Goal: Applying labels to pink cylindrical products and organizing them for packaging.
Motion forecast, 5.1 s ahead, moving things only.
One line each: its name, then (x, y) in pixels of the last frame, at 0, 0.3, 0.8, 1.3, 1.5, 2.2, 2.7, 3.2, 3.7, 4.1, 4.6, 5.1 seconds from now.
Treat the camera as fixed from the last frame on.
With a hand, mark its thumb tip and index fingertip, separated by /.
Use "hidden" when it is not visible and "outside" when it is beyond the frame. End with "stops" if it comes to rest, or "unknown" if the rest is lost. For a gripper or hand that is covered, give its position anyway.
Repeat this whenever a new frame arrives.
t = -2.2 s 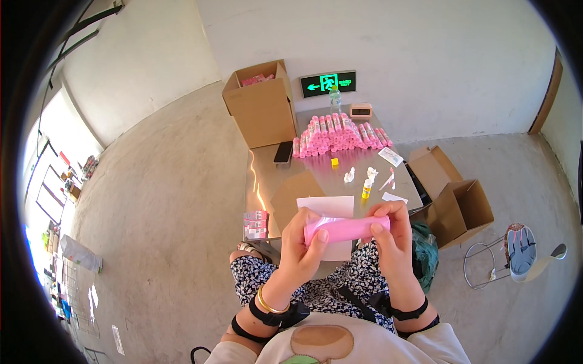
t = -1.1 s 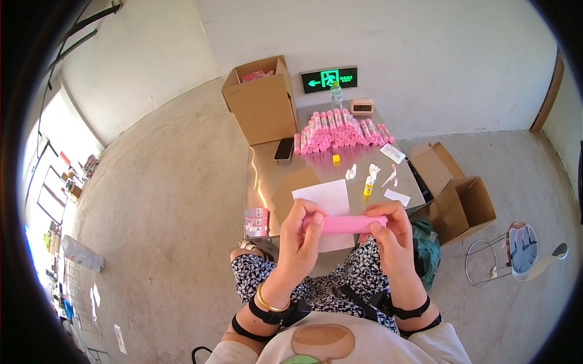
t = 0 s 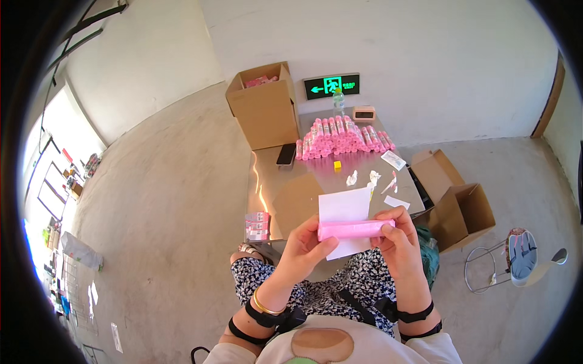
pink plastic bag roll: (356, 229) (355, 231) (357, 233) (356, 233) (355, 234) (349, 236) (341, 239) (336, 241) (333, 239) (340, 243) (337, 241) (335, 243)
white and pink paper label: (345, 217) (343, 219) (340, 220) (341, 221) (340, 221) (336, 221) (334, 224) (330, 228) (326, 226) (332, 229) stops
left hand: (337, 241)/(339, 215) (326, 233)/(337, 219) (326, 235)/(335, 223) (341, 254)/(336, 219) (337, 254)/(333, 222) (328, 239)/(330, 220) (331, 245)/(326, 220) (315, 238)/(320, 218) (310, 233)/(319, 217) (315, 237)/(326, 229) (317, 240)/(324, 232) (320, 244)/(318, 229)
right hand: (385, 228)/(385, 220) (383, 229)/(383, 222) (385, 229)/(383, 222) (384, 229)/(383, 222) (382, 230)/(381, 222) (378, 231)/(377, 226) (368, 236)/(370, 227) (366, 238)/(365, 227) (351, 261)/(352, 243) (350, 254)/(355, 239) (347, 249)/(355, 238) (346, 253)/(347, 238)

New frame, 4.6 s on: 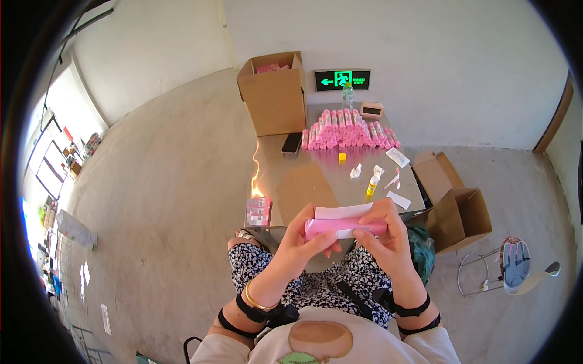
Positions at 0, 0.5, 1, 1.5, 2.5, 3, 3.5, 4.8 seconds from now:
white and pink paper label: (343, 214) (342, 212) (345, 213) (337, 215) (335, 218) (337, 228) (337, 229) (344, 233)
left hand: (328, 223)/(334, 216) (330, 228)/(329, 212) (328, 236)/(310, 215) (325, 236)/(308, 226) (323, 233)/(308, 228) (319, 223)/(306, 218) (319, 220)/(319, 210) (325, 223)/(331, 218)
right hand: (355, 236)/(364, 224) (355, 239)/(358, 223) (356, 240)/(360, 224) (354, 241)/(358, 225) (356, 227)/(352, 213) (356, 226)/(352, 222) (355, 225)/(349, 221) (357, 248)/(362, 226)

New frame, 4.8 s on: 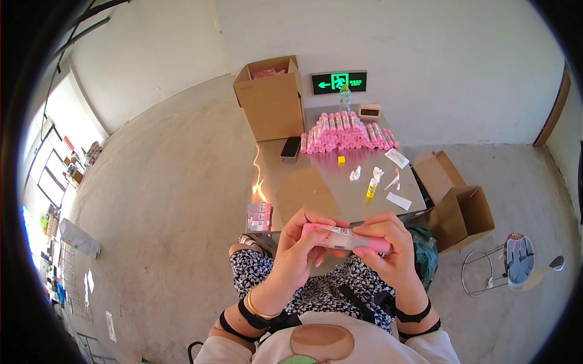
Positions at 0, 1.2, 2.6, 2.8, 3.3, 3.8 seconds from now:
pink plastic bag roll: (347, 239) (333, 246) (330, 242) (326, 239) (326, 228) (279, 201)
white and pink paper label: (342, 238) (339, 242) (331, 237) (328, 236) (325, 226) (276, 199)
left hand: (322, 229)/(327, 224) (331, 255)/(325, 239) (320, 230)/(320, 224) (317, 228)/(316, 222) (309, 225)/(302, 218) (264, 202)/(261, 203)
right hand: (355, 252)/(359, 231) (355, 250)/(353, 243) (376, 240)/(356, 224) (394, 230)/(379, 216) (399, 212)/(382, 203) (417, 183)/(405, 179)

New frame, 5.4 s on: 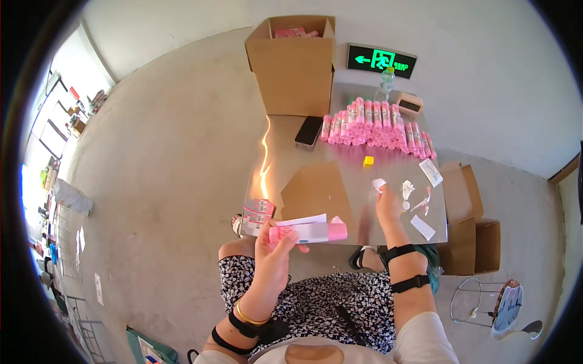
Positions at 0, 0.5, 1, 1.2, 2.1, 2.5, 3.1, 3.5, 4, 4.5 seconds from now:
pink plastic bag roll: (308, 233) (307, 252) (327, 297) (329, 325) (344, 355) (334, 352) (336, 349) (344, 347) stops
white and pink paper label: (305, 230) (303, 249) (325, 296) (329, 325) (352, 355) (337, 351) (343, 349) (350, 346) (351, 350) (345, 353)
crumpled white tissue: (379, 185) (368, 217) stops
left hand: (292, 231)/(285, 228) (287, 249)/(281, 245) (306, 298)/(295, 285) (312, 332)/(303, 317) outside/(331, 354) (313, 349)/(311, 342) (317, 347)/(314, 338) (329, 356)/(333, 340) (306, 346)/(322, 327) (299, 333)/(316, 323)
right hand: (377, 192)/(381, 191) (392, 166)/(393, 179) (362, 307)/(378, 284) (368, 332)/(377, 307) (399, 349)/(390, 334) (421, 344)/(403, 332) (418, 351)/(429, 331) (370, 341)/(365, 324) (373, 351)/(377, 329) (364, 357)/(378, 337)

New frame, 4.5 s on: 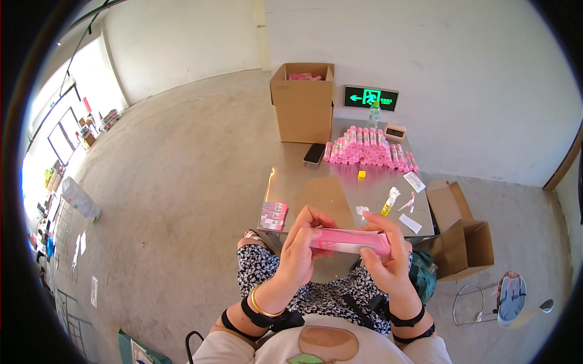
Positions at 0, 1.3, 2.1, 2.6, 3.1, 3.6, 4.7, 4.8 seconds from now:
left hand: (317, 228)/(328, 222) (339, 249)/(320, 227) (342, 251)/(334, 236) (346, 252)/(340, 241) (344, 252)/(339, 243) (334, 242)/(326, 231) (343, 241)/(331, 231) (342, 243)/(329, 230)
right hand: (364, 251)/(367, 216) (374, 246)/(381, 210) (374, 248)/(381, 208) (384, 237)/(373, 210) (392, 224)/(373, 209) (377, 247)/(390, 224) (375, 235)/(371, 229) (376, 234)/(373, 229)

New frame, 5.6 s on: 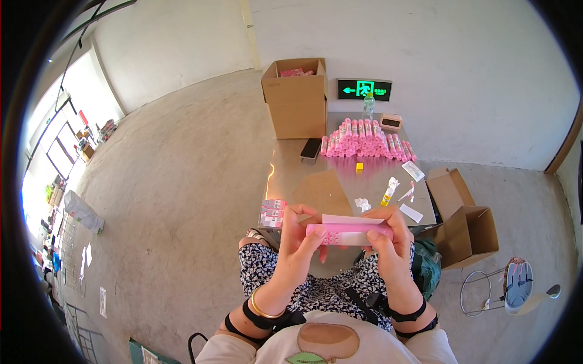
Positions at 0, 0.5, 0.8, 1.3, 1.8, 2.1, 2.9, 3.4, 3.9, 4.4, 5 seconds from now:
pink plastic bag roll: (349, 233) (349, 235) (352, 234) (352, 232) (346, 222) (348, 224) (357, 235) (362, 238) (363, 236) (360, 233) (359, 231)
white and pink paper label: (351, 237) (349, 239) (351, 239) (354, 239) (347, 227) (348, 229) (356, 235) (361, 239) (364, 236) (361, 234) (361, 232)
left hand: (320, 225)/(318, 215) (323, 227)/(332, 212) (324, 227)/(334, 208) (332, 231)/(336, 210) (321, 217)/(328, 197) (321, 219)/(329, 199) (328, 230)/(337, 225) (328, 231)/(340, 229) (340, 240)/(347, 226) (339, 229)/(342, 220) (340, 228)/(343, 219)
right hand: (371, 232)/(367, 221) (370, 236)/(366, 222) (374, 233)/(368, 223) (385, 221)/(368, 213) (373, 235)/(389, 209) (365, 231)/(376, 198) (379, 233)/(373, 225) (381, 241)/(372, 233) (385, 232)/(379, 228) (380, 235)/(376, 223) (381, 231)/(376, 220)

